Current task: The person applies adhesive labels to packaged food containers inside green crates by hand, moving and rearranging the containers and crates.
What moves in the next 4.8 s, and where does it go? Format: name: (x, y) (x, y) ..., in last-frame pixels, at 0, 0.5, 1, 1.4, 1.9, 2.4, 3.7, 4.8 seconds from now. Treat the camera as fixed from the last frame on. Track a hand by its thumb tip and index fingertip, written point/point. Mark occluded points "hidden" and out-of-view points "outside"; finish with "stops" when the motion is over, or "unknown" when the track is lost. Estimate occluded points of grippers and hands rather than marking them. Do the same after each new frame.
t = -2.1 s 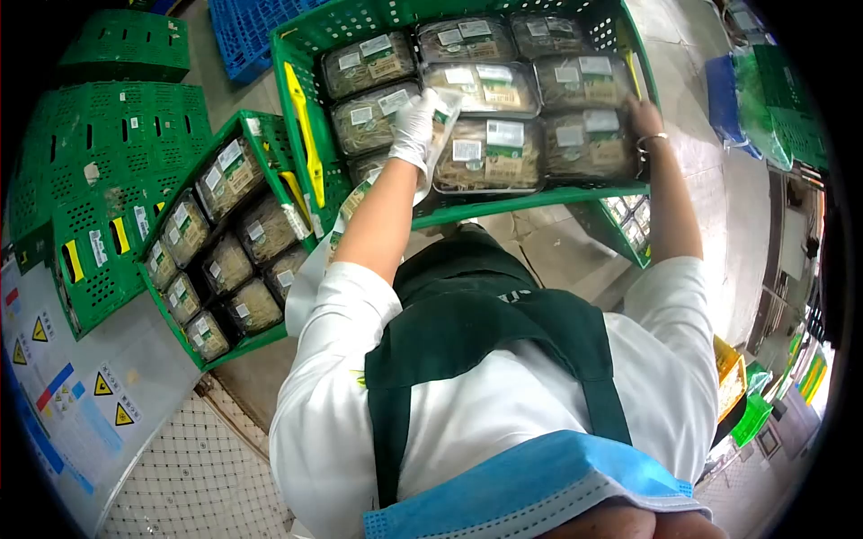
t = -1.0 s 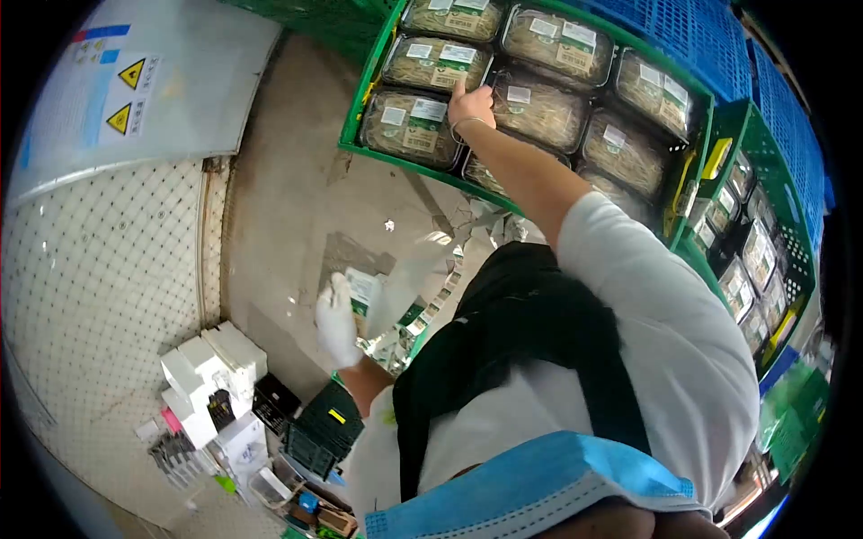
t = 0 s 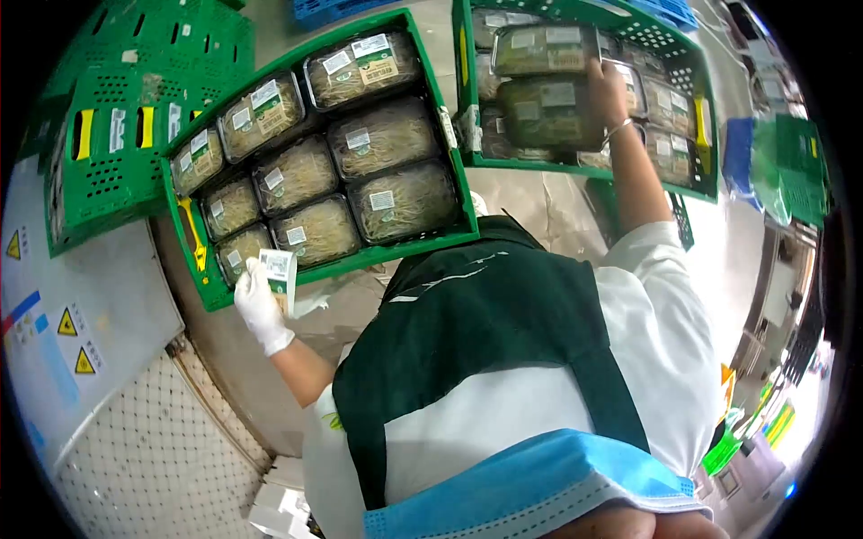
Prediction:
strip of adhesive labels: (279, 276) (220, 274) (232, 219) (231, 254) (259, 288) (581, 110) (313, 449) (224, 351)
black tray of bean sprouts: (550, 112) (529, 135) (529, 135) (529, 135) (529, 135) (529, 135) hidden hidden
black tray of bean sprouts: (542, 50) (531, 66) (531, 66) (531, 66) (531, 66) (531, 66) hidden hidden
black tray of bean sprouts: (197, 159) (197, 159) (194, 162) (193, 193) (204, 213) (570, 3) hidden hidden
black tray of bean sprouts: (260, 116) (260, 116) (263, 120) (261, 131) (390, 9) (646, 47) hidden hidden
black tray of bean sprouts: (360, 69) (360, 69) (353, 71) (370, 75) (546, 69) (697, 77) hidden hidden
left hand: (255, 261)/(267, 265) (195, 244)/(205, 235) (198, 175)/(207, 175) (190, 220)/(203, 221) (221, 258)/(213, 239) (571, 20)/(569, 24) (314, 449)/(317, 455) (220, 349)/(219, 339)
right hand: (591, 58)/(593, 68) (318, 64)/(322, 52) (291, 83)/(287, 66) (285, 93)/(292, 85) outside (668, 36)/(673, 35) (305, 444)/(298, 441) (219, 315)/(219, 301)

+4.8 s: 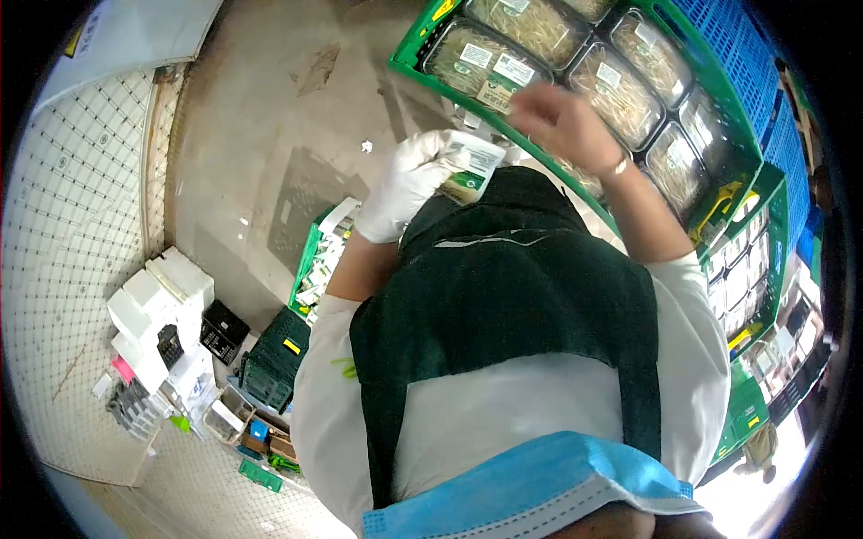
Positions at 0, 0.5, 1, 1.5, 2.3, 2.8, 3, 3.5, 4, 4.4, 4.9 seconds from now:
strip of adhesive labels: (468, 168) (456, 119) (492, 114) (497, 81) (612, 114) (615, 134) (617, 150) (568, 137) (577, 174) (544, 152) (582, 175)
left hand: (467, 160)/(480, 147) (442, 118)/(446, 112) (482, 107)/(483, 93) (486, 78)/(488, 78) (617, 129)/(606, 120) (605, 135)/(605, 116) (613, 151)/(611, 141) (562, 149)/(559, 142) (583, 176)/(586, 144) (527, 160)/(526, 151) (565, 177)/(565, 160)
right hand: (513, 123)/(517, 104) (559, 13)/outside (526, 90)/(523, 69) outside (659, 94)/(660, 88) (661, 100)/(657, 77) (635, 147)/(637, 129) (634, 106)/(646, 89) (596, 178)/(597, 159) (654, 128)/(656, 115) (633, 166)/(633, 148)

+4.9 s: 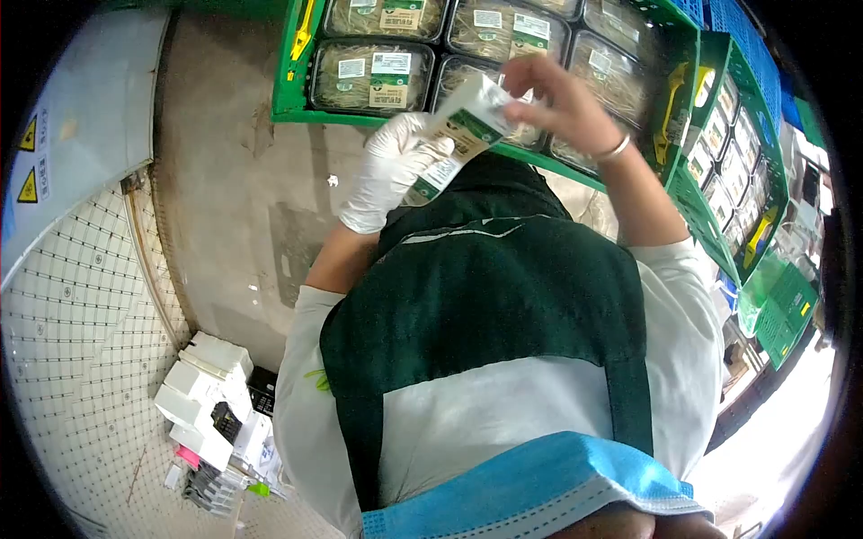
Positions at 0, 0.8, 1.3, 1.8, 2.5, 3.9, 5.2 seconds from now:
strip of adhesive labels: (462, 135) (489, 139) (542, 145) (507, 144) (497, 151) (462, 65) (729, 192)
black tray of bean sprouts: (465, 84) (465, 84) (465, 84) (465, 84) (465, 84) (493, 104) (721, 125)
black tray of bean sprouts: (507, 30) (507, 30) (507, 30) (507, 30) (507, 30) (510, 33) (775, 135)
black tray of bean sprouts: (592, 137) (592, 137) (592, 137) (592, 137) (592, 137) (595, 140) (782, 244)
left hand: (448, 146)/(441, 128) (475, 149)/(473, 141) (558, 137)/(558, 128) (484, 155)/(488, 140) (496, 135)/(503, 119) (453, 41)/(448, 58) (744, 158)/(749, 156)
right hand: (510, 97)/(508, 78) (618, 138)/(620, 122) (562, 151)/(564, 137) (629, 82)/(634, 61) (637, 141)/(630, 118) (630, 130)/(645, 135) (783, 232)/(785, 231)

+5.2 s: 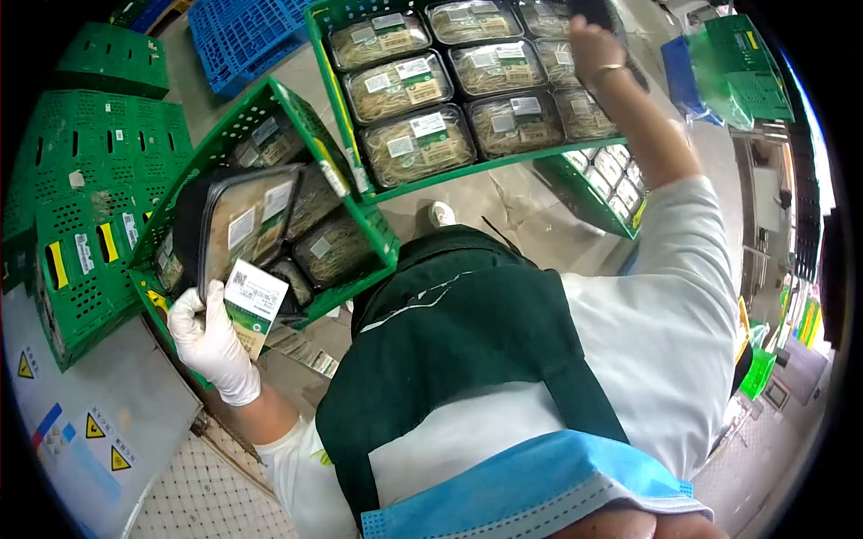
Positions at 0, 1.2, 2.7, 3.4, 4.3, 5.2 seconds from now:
strip of adhesive labels: (251, 307) (404, 197) (245, 429) (205, 380) (216, 347) (429, 77)
black tray of bean sprouts: (222, 334) (222, 334) (218, 283) hidden hidden (415, 140)
black tray of bean sprouts: (196, 294) (196, 294) (183, 200) hidden hidden (395, 72)
black tray of bean sprouts: (174, 258) (174, 258) (174, 258) (174, 258) (166, 289) (361, 19)
black tray of bean sprouts: (249, 222) (520, 122) hidden hidden hidden (531, 117)
black tray of bean sprouts: (196, 222) (498, 55) stops
black tray of bean sprouts: (212, 209) (212, 209) (212, 209) (212, 209) (153, 262) outside
black tray of bean sprouts: (600, 47) (602, 94) stops
left hand: (216, 288)/(206, 294) (361, 124)/(370, 150) (225, 423)/(233, 419) (173, 354)/(184, 344) (168, 318)/(177, 296) (388, 25)/(399, 29)
right hand: (581, 36)/(584, 30) (539, 138)/(526, 103) (180, 201)/(196, 176) (216, 170)/(221, 164) (169, 232)/(167, 219) (517, 19)/(525, 21)

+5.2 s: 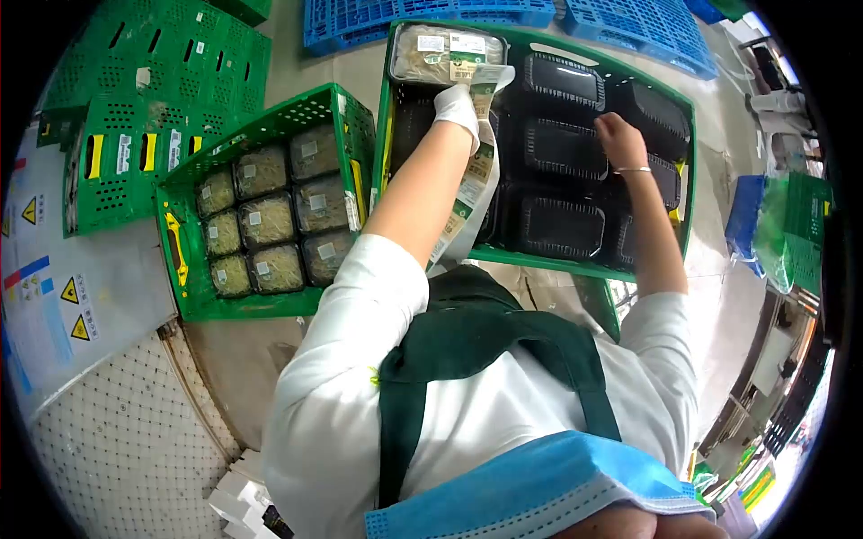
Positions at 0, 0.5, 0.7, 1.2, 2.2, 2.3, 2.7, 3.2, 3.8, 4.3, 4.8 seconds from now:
strip of adhesive labels: (481, 148) (307, 359) (296, 382) (258, 463) (196, 344) (198, 349) (198, 351) (193, 327) (191, 315) (191, 316) (189, 299)
black tray of bean sprouts: (445, 57) (459, 69) (457, 70) (439, 65) hidden hidden hidden hidden hidden hidden hidden
left hand: (465, 78)/(473, 87) (282, 309)/(301, 310) (256, 349)/(274, 348) (232, 460)/(229, 455) (199, 349)/(199, 345) (198, 348)/(198, 347) (198, 354)/(199, 344) (191, 323)/(194, 324) (189, 322)/(190, 312) (186, 306)/(186, 299) (188, 296)/(192, 292)
right hand: (594, 124)/(602, 127) (627, 102)/(627, 77) (502, 54)/(515, 41) (496, 88)/(484, 75) (197, 352)/(197, 341) (192, 339)/(194, 330) (232, 275)/(223, 262) (190, 316)/(193, 307) (182, 304)/(181, 290) (181, 265)/(186, 258) (182, 278)/(184, 272)

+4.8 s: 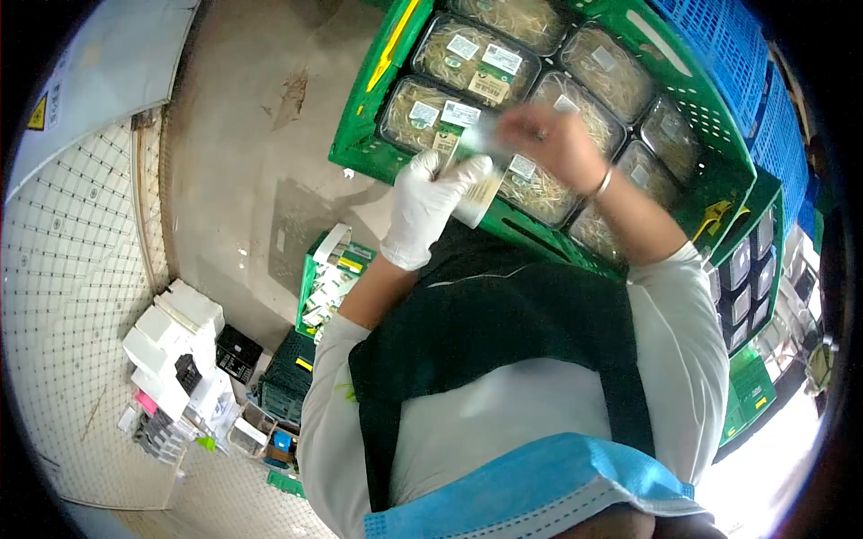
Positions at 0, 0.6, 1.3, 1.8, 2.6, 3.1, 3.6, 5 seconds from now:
strip of adhesive labels: (476, 172) (479, 166) (539, 184) (552, 230) (509, 244) (460, 229) (512, 244) (555, 248)
left hand: (479, 166)/(473, 156) (471, 175)/(472, 150) (529, 196)/(526, 187) (554, 222)/(550, 213) (500, 244)/(504, 231) (445, 241)/(446, 235) (499, 242)/(505, 218) (544, 252)/(544, 239)
right hand: (506, 129)/(508, 116) (524, 150)/(506, 111) (626, 89)/(641, 75) (568, 225)/(573, 210) (539, 246)/(541, 212) (559, 199)/(566, 181) (552, 246)/(557, 230) (688, 205)/(698, 198)

